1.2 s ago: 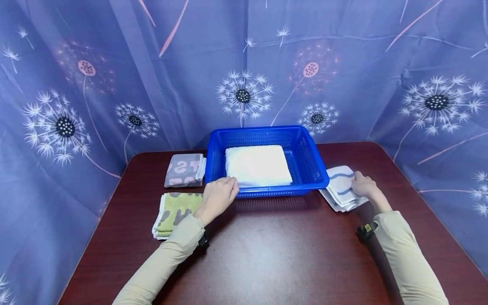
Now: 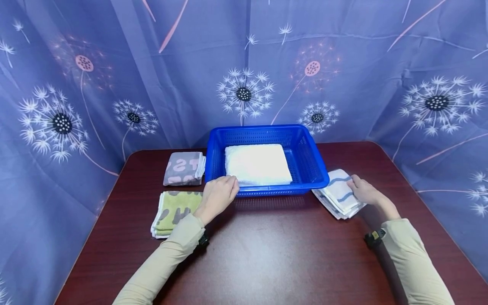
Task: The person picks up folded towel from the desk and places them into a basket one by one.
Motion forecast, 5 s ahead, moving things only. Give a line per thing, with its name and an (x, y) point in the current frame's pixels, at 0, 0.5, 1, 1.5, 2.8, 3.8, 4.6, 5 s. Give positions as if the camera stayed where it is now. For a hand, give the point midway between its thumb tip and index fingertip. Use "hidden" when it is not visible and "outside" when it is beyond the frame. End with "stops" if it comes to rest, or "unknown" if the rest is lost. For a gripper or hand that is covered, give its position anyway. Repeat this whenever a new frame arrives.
white towel with blue stripes: (340, 192) (340, 197) (340, 201) (340, 207) (334, 214) (325, 219) (316, 224) (309, 225)
right hand: (352, 183) (350, 186) (352, 192) (351, 196) (347, 200) (340, 205) (329, 212) (322, 216)

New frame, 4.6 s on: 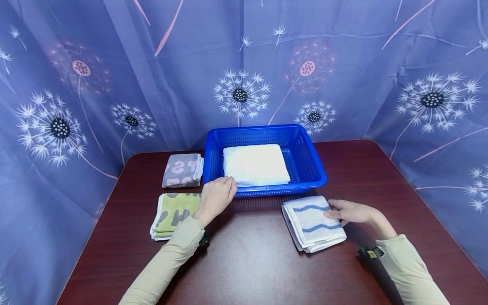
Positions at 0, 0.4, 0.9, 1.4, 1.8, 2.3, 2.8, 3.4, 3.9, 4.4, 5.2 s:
white towel with blue stripes: (314, 223) (307, 224) (298, 227) (291, 228) (285, 229) (280, 231) (277, 230) (276, 230) (275, 230) (274, 230) (270, 228)
left hand: (234, 187) (234, 187) (234, 186) (234, 186) (233, 186) (234, 186) (234, 183) (230, 200) (245, 210) (252, 211) (249, 207)
right hand: (327, 211) (320, 215) (312, 218) (305, 220) (299, 220) (294, 223) (294, 220) (293, 212) (294, 214) (291, 211) (288, 209)

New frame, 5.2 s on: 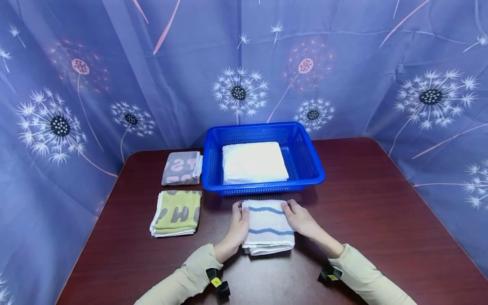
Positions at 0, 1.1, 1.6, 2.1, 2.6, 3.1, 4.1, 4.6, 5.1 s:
white towel with blue stripes: (268, 225) (262, 220) (260, 211) (259, 196) (259, 180) (259, 172) (259, 166) (260, 164) (260, 161)
left hand: (248, 205) (240, 195) (237, 185) (243, 170) (244, 157) (243, 150) (245, 147) stops
right hand: (286, 206) (282, 196) (279, 187) (279, 173) (279, 159) (276, 152) (276, 147) stops

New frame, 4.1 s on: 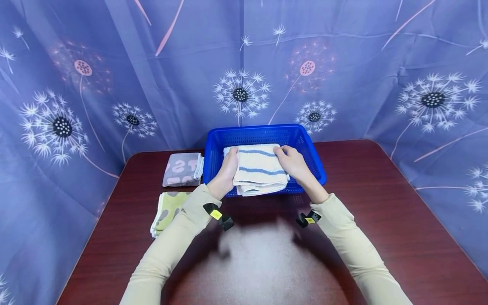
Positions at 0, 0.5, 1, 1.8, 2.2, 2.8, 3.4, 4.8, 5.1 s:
left hand: (246, 149) (246, 146) (243, 146) (243, 148) (241, 151) (241, 151) (245, 155) (241, 162) (238, 170)
right hand: (277, 149) (279, 146) (278, 148) (279, 147) (278, 150) (277, 152) (278, 155) (288, 165) (294, 176)

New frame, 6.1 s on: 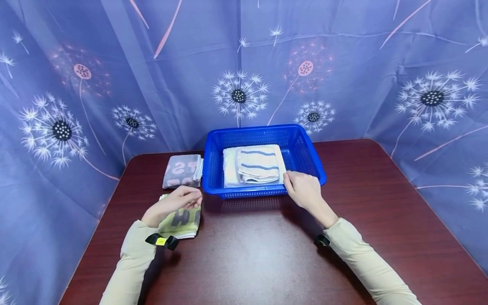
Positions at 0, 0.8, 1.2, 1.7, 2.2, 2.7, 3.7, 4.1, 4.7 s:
green towel with gray letters: (178, 219) (178, 219) (179, 215) (181, 219) (186, 223) (191, 227) (207, 232) (215, 231) (226, 232)
left hand: (202, 199) (172, 192) (169, 196) (171, 199) (176, 204) (180, 207) (193, 213) (199, 213) (208, 213)

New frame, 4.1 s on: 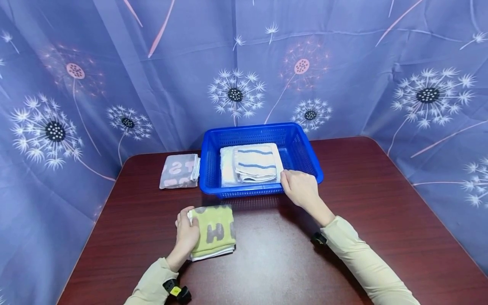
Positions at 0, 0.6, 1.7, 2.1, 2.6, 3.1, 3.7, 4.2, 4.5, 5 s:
green towel with gray letters: (212, 231) (223, 232) (248, 230) (249, 230) (251, 230) (257, 230) stops
left hand: (196, 213) (205, 213) (229, 212) (230, 211) (232, 211) (239, 211) (237, 209) (233, 214) (233, 216) (233, 219)
right hand: (289, 179) (289, 179) (289, 179) (289, 179) (289, 179) (289, 179) (294, 171) (283, 198) (278, 206) (281, 207)

